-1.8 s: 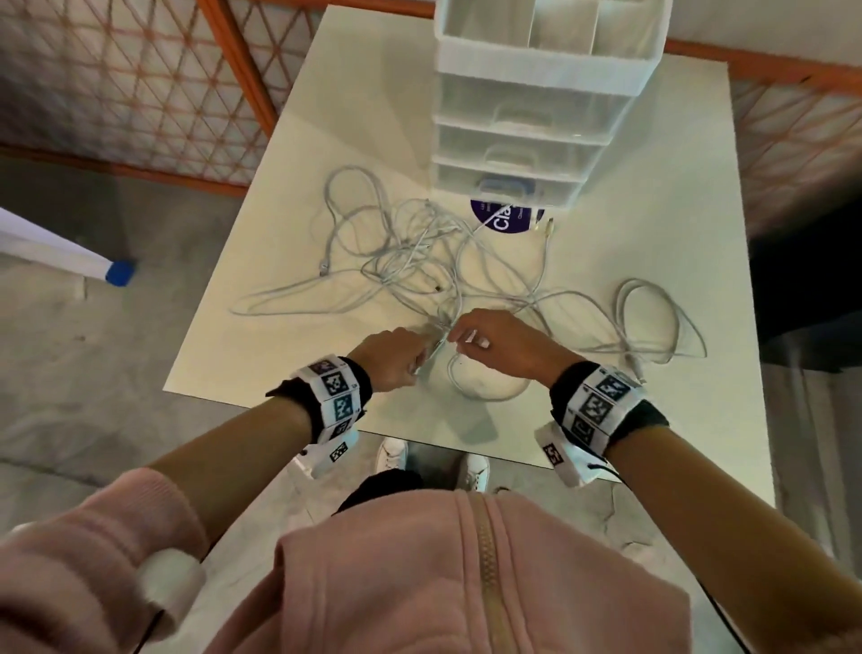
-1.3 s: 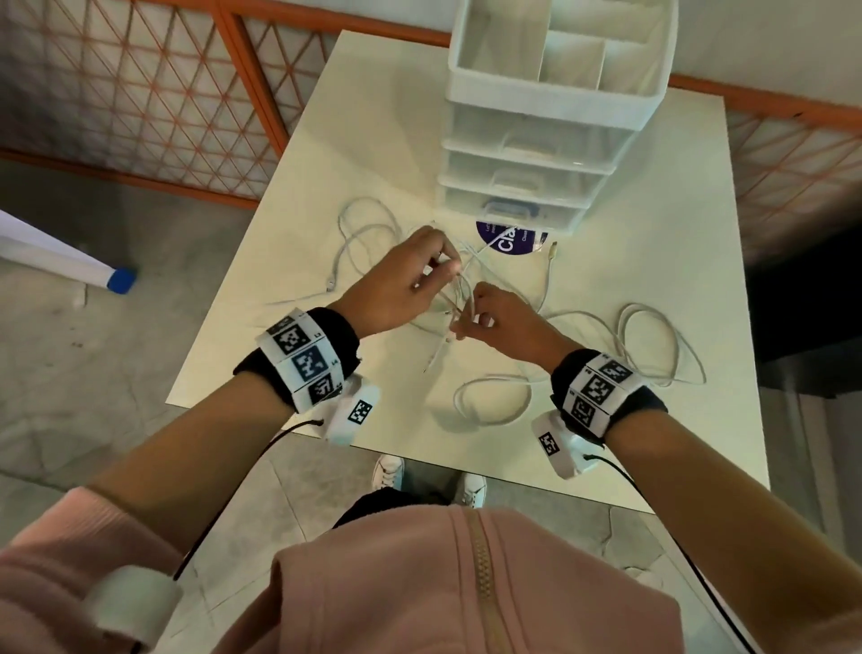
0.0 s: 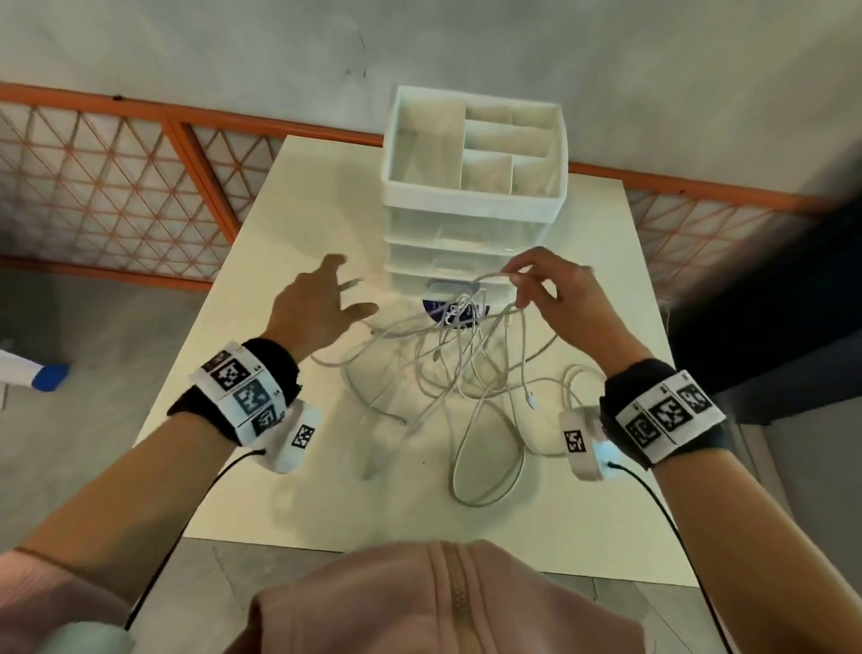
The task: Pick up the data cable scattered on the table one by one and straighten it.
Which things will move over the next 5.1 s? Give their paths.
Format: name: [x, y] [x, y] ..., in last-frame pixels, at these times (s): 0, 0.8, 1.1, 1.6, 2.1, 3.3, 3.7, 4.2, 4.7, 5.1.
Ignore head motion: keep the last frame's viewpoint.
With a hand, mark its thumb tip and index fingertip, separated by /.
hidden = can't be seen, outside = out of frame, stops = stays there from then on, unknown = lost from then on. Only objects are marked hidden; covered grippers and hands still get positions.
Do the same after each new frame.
bunch of white data cables: [465, 351] [457, 343] [471, 339] [464, 351] [471, 349] [471, 341] [450, 329] [437, 354] [433, 373] [437, 355]
left hand: [374, 302]/[348, 264] [372, 229]/[366, 255] [380, 293]/[365, 274] [424, 246]/[415, 272] [362, 255]/[340, 276] [298, 281]/[285, 312] [298, 272]/[278, 303] [397, 279]/[387, 301] [299, 174]/[309, 216] [379, 325]/[366, 326]
right hand: [513, 276]/[508, 274] [532, 291]/[522, 296] [551, 219]/[535, 214] [488, 310]/[490, 313] [556, 246]/[538, 235] [400, 412]/[402, 396] [420, 399]/[413, 401] [387, 257]/[399, 250] [373, 341]/[382, 348] [392, 299]/[394, 300]

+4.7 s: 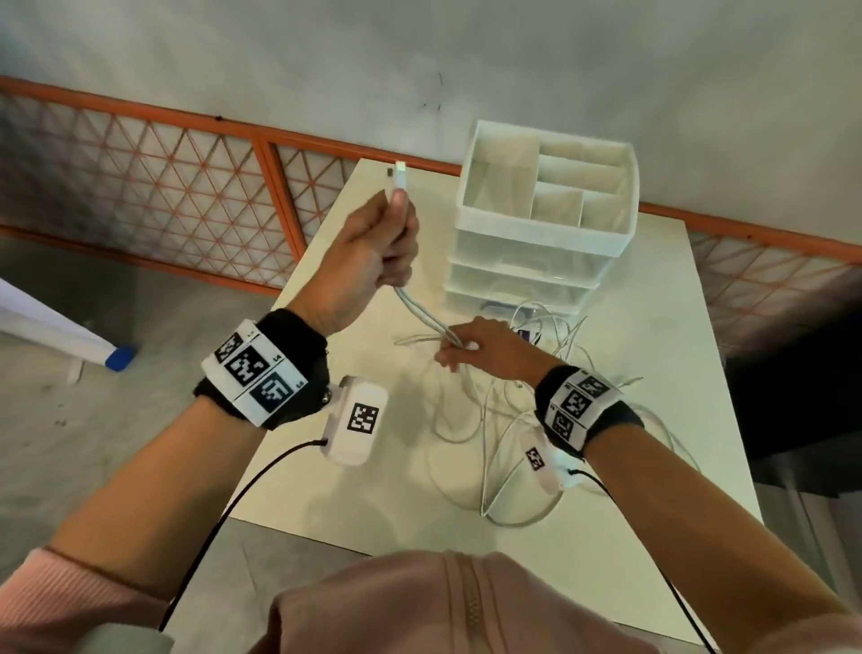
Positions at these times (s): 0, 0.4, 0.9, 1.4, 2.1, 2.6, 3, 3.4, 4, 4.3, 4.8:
bunch of white data cables: [492, 391] [496, 375] [505, 376] [496, 383] [504, 377] [520, 390] [511, 379] [507, 388] [521, 391] [503, 412] [493, 426]
left hand: [400, 196]/[405, 233] [444, 339]/[431, 339] [418, 277]/[418, 293] [364, 256]/[365, 270] [459, 303]/[445, 325] [362, 237]/[369, 259] [462, 272]/[471, 245] [490, 285]/[483, 327] [380, 236]/[355, 270] [353, 261]/[326, 291] [402, 349]/[381, 349]
right hand: [435, 354]/[442, 362] [460, 316]/[461, 317] [489, 368]/[502, 320] [483, 319]/[494, 334] [477, 314]/[476, 327] [531, 340]/[523, 348] [495, 296]/[483, 299] [497, 287]/[489, 295] [541, 301]/[530, 317] [460, 346]/[454, 357] [487, 390]/[481, 386]

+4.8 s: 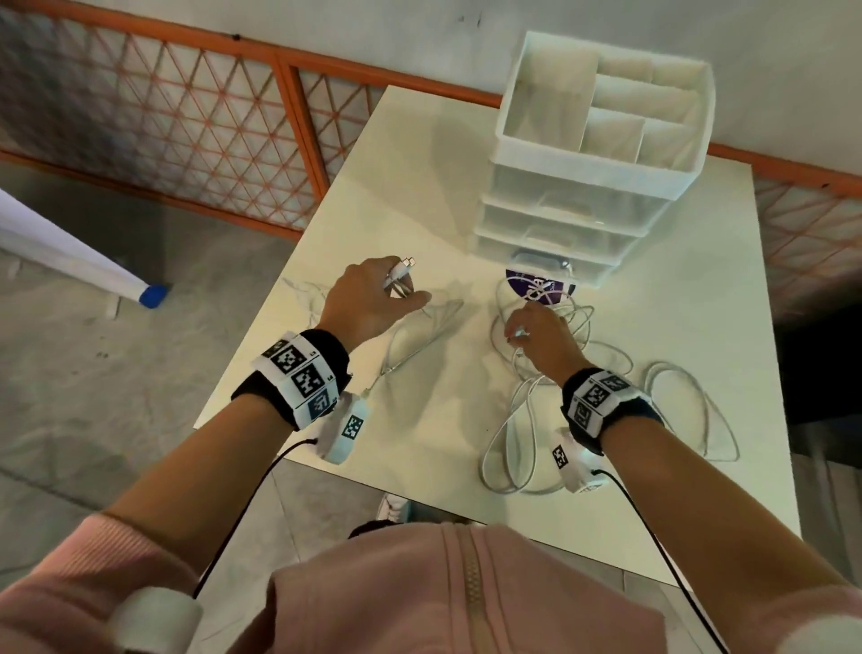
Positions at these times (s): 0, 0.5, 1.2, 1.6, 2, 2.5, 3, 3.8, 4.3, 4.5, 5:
bunch of white data cables: [519, 378] [514, 357] [490, 341] [511, 351] [503, 349] [492, 351] [454, 342] [503, 345] [531, 344] [535, 331] [495, 333]
left hand: [429, 294]/[407, 293] [509, 240]/[495, 240] [350, 133]/[371, 171] [487, 243]/[480, 242] [377, 174]/[380, 212] [347, 224]/[312, 235] [423, 226]/[412, 233] [431, 324]/[425, 314] [536, 290]/[516, 289] [552, 237]/[538, 246] [481, 171]/[490, 203]
right hand: [513, 341]/[508, 337] [518, 175]/[525, 166] [519, 303]/[524, 322] [549, 246]/[542, 271] [543, 271]/[550, 294] [552, 115]/[548, 124] [438, 229]/[434, 228] [561, 366]/[553, 342] [588, 248]/[587, 247] [575, 192]/[575, 186] [486, 281]/[485, 270]

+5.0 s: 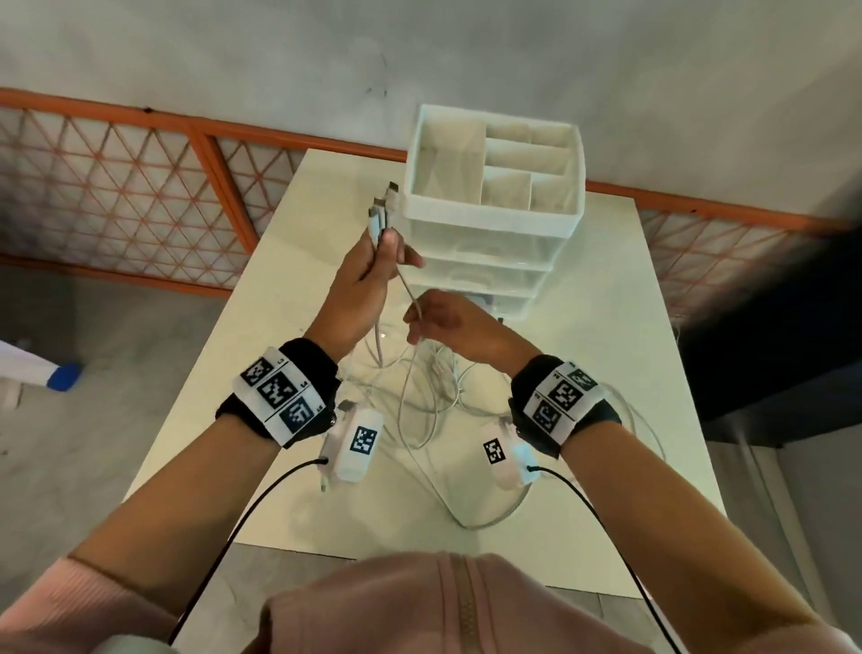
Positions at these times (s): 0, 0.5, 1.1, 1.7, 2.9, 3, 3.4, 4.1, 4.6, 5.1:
bunch of white data cables: [424, 378] [437, 375] [417, 358] [422, 377] [467, 385] [467, 378] [466, 370] [464, 370] [452, 386] [437, 388]
left hand: [389, 231]/[400, 259] [374, 250]/[376, 268] [341, 225]/[338, 245] [460, 300]/[459, 288] [482, 313]/[471, 316] [487, 295]/[476, 288] [482, 266]/[481, 297] [482, 270]/[489, 298] [439, 226]/[452, 269] [459, 266]/[458, 258]
right hand: [411, 327]/[409, 318] [519, 325]/[520, 343] [524, 350]/[532, 366] [470, 286]/[462, 302] [504, 285]/[517, 278] [493, 264]/[503, 257] [482, 242]/[498, 229] [487, 242]/[481, 227] [470, 347]/[472, 348] [547, 307]/[544, 330]

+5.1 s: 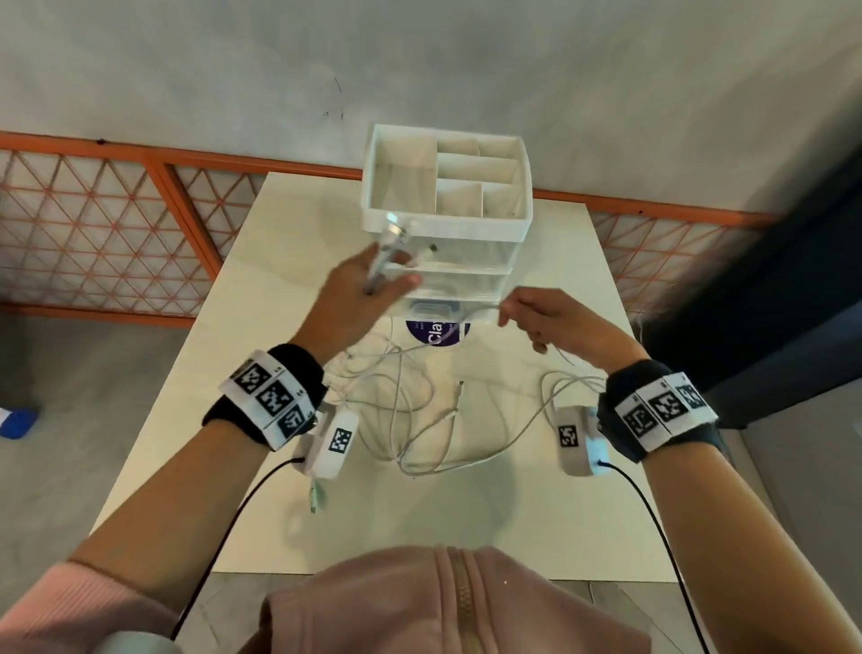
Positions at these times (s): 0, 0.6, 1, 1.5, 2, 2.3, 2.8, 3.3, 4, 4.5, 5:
bunch of white data cables: [404, 391] [404, 389] [438, 402] [462, 417] [443, 417] [450, 407] [429, 399] [418, 395] [416, 386] stops
left hand: [415, 271]/[414, 265] [316, 221]/[317, 241] [451, 329]/[442, 344] [476, 362]/[457, 379] [458, 356]/[439, 365] [439, 333]/[434, 331] [429, 288]/[440, 310] [424, 286]/[427, 309] [407, 254]/[409, 282] [409, 259]/[422, 282] [415, 256]/[427, 279]
right hand: [503, 305]/[502, 328] [556, 346]/[556, 352] [579, 293]/[575, 281] [605, 451]/[594, 441] [562, 401]/[564, 401] [498, 325]/[493, 332] [436, 262]/[449, 259] [427, 248]/[424, 243] [424, 254]/[431, 235] [419, 239]/[422, 227] [425, 239]/[432, 230]

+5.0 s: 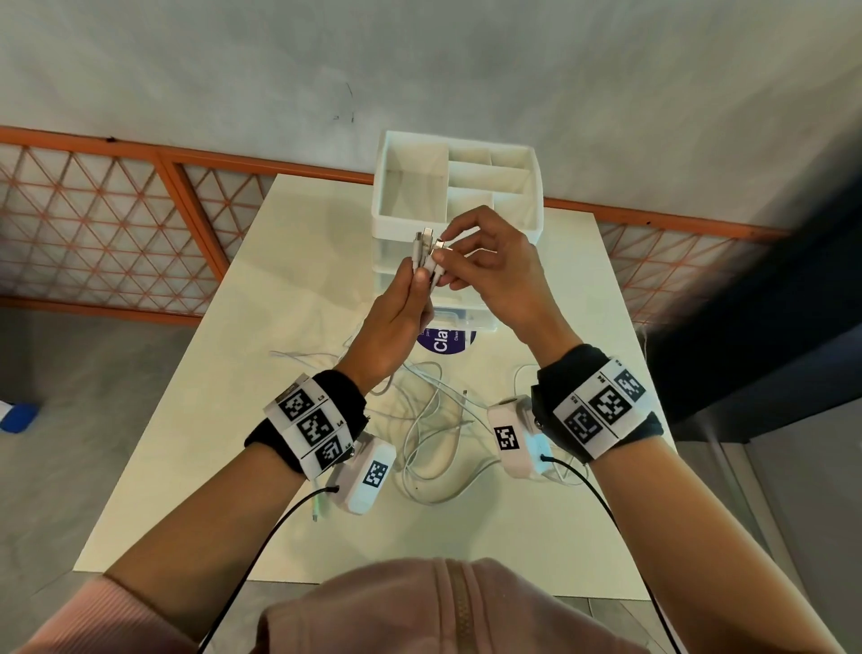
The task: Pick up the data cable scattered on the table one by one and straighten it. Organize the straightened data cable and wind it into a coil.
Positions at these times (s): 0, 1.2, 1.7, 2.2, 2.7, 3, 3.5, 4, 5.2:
bunch of white data cables: [431, 398] [426, 389] [425, 390] [420, 386] [417, 330] [444, 321] [490, 283] [488, 242] [463, 266]
left hand: [427, 266]/[438, 290] [438, 271]/[451, 295] [439, 281]/[454, 284] [412, 232]/[426, 263] [352, 187]/[367, 226] [444, 341]/[431, 304] [417, 231]/[413, 237] [376, 271]/[351, 291] [391, 220]/[372, 249]
right hand: [438, 250]/[444, 240] [446, 259]/[441, 235] [446, 266]/[433, 240] [402, 365]/[396, 307] [426, 340]/[447, 345] [448, 314]/[485, 319] [474, 315]/[498, 330] [508, 236]/[521, 244] [482, 313]/[481, 303]

